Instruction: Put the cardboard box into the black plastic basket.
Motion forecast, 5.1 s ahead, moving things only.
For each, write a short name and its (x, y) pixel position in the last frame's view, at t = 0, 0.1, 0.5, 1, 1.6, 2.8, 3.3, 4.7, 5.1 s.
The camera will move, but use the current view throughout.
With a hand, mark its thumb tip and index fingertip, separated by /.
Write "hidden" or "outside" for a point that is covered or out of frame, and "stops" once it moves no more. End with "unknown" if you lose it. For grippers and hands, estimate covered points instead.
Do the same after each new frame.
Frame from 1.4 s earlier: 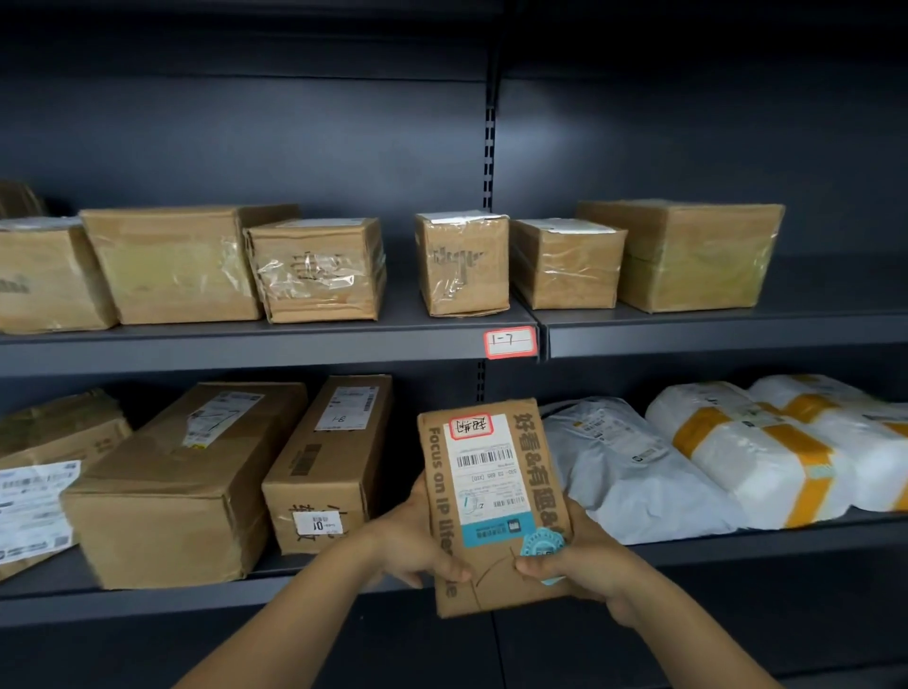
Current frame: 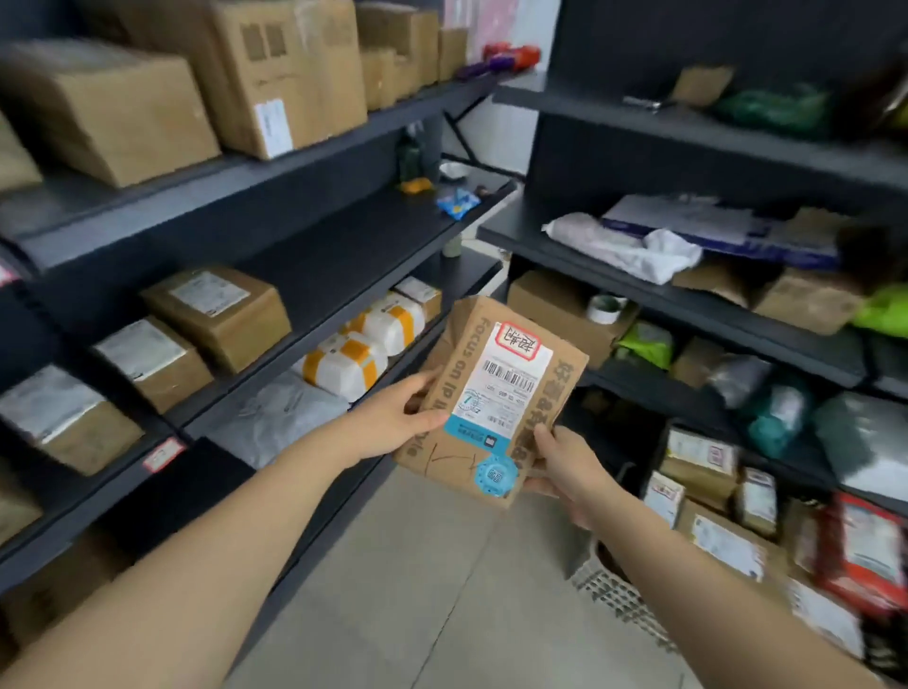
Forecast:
cardboard box with blue sticker: (492, 402) (565, 393) (889, 472) outside (845, 503) (838, 511) (844, 511) (768, 501) (756, 504)
left hand: (449, 410)/(447, 366) (518, 401)/(519, 349) (850, 467)/(836, 404) outside (826, 507)/(813, 473) (808, 508)/(809, 457) (813, 504)/(808, 464) (795, 499)/(770, 479) (725, 499)/(681, 495)
right hand: (534, 425)/(526, 429) (606, 427)/(603, 419) outside outside (859, 526)/(877, 516) (847, 531)/(884, 509) (860, 538)/(876, 509) (802, 539)/(811, 512) (812, 492)/(807, 501)

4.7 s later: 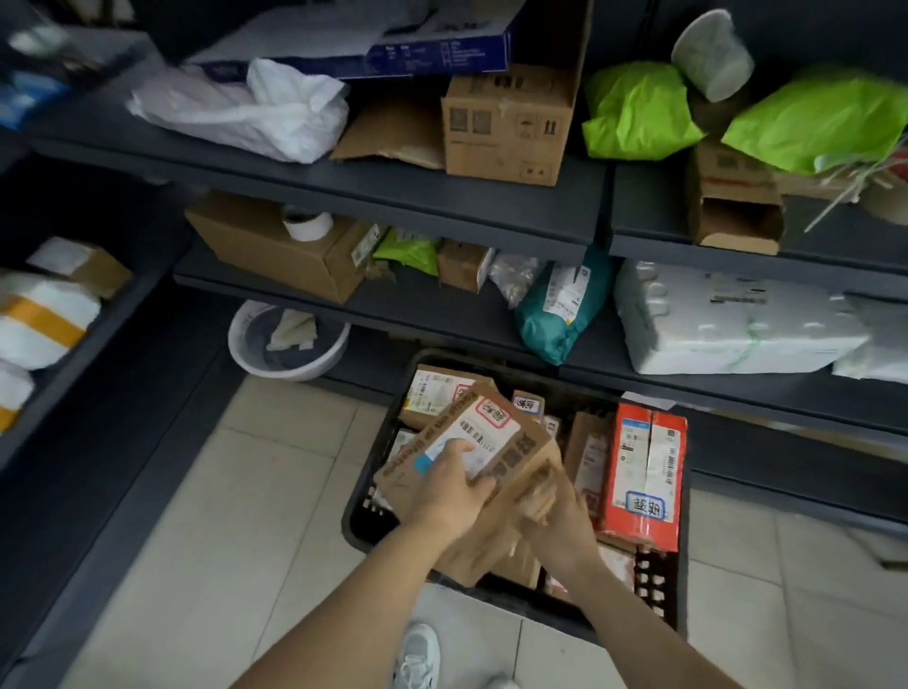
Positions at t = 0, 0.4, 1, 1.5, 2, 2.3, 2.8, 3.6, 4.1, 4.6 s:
cardboard box with blue sticker: (471, 476) (468, 476) (441, 490) (393, 505) hidden hidden hidden hidden hidden hidden
left hand: (493, 470)/(474, 441) (430, 480)/(390, 481) (383, 488)/(378, 447) (194, 538)/(191, 478) unknown
right hand: (512, 521)/(543, 464) (519, 452)/(541, 448) (475, 496)/(512, 465) (400, 494)/(437, 438) outside unknown

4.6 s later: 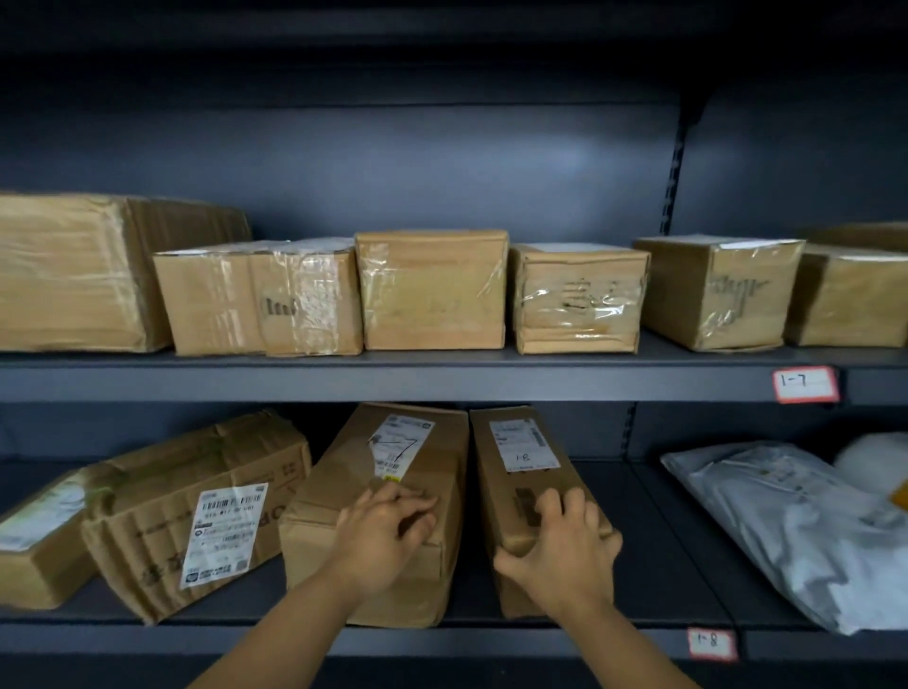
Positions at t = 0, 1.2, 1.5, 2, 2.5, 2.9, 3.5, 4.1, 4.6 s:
long narrow cardboard box: (536, 490) (626, 532) (639, 536) (733, 532) (722, 531) stops
large cardboard box with torn label: (380, 504) (380, 504) (380, 504) (392, 511) (411, 522) (481, 533) (573, 532) (575, 512) (575, 512)
crumpled cardboard box with black lettering: (196, 511) (196, 511) (196, 511) (196, 511) (196, 511) (196, 511) (196, 511) (215, 504) (252, 487)
left hand: (433, 507)/(442, 486) (641, 584)/(577, 506) (634, 575)/(593, 504) (460, 476)/(455, 450) (373, 570)/(333, 485) (418, 612)/(410, 491) (500, 504)/(485, 490) (135, 513)/(102, 475) (135, 534)/(91, 506)
right hand: (493, 544)/(535, 501) (630, 687)/(664, 571) (653, 648)/(675, 539) (623, 544)/(635, 489) (448, 503)/(480, 489) (519, 533)/(550, 501) (522, 520)/(529, 485) (324, 507)/(336, 467) (300, 495)/(307, 445)

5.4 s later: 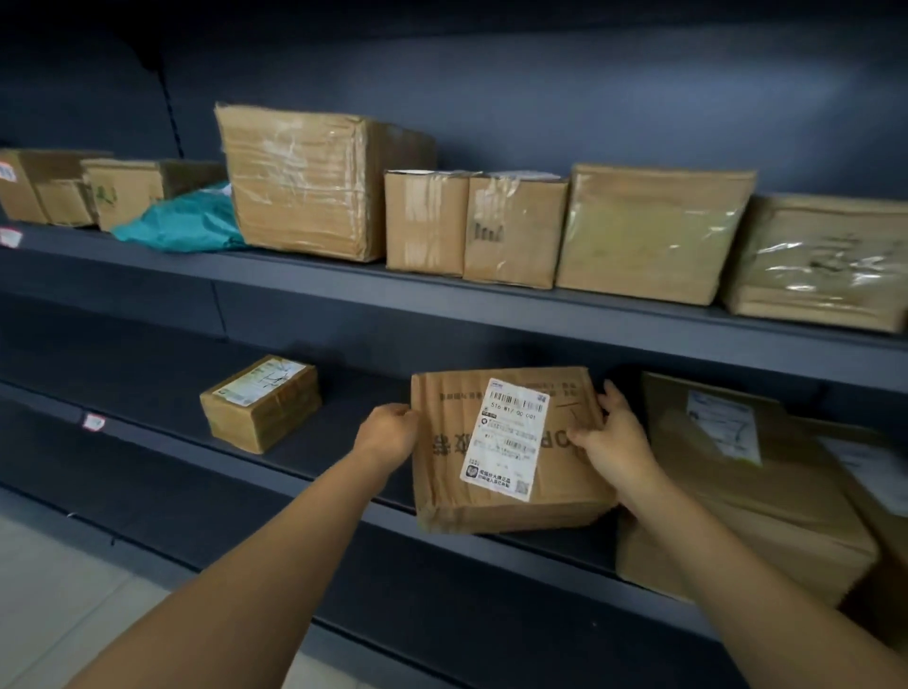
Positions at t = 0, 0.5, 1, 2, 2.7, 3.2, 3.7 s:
crumpled cardboard box with black lettering: (508, 448) (499, 468) (497, 463) (569, 457) stops
small cardboard box with white label: (261, 402) (261, 402) (261, 402) (260, 393) (285, 413) (360, 400) (427, 441)
left hand: (412, 414)/(422, 437) (427, 444)/(410, 406) (465, 472)/(461, 431) (267, 413)/(262, 371) (232, 393)/(233, 409) (302, 421)/(314, 404) (383, 445)/(395, 413)
right hand: (566, 430)/(604, 378) (509, 476)/(519, 434) (503, 475)/(512, 436) (348, 427)/(378, 401) (263, 396)/(281, 407) (341, 419)/(373, 396) (417, 438)/(429, 434)

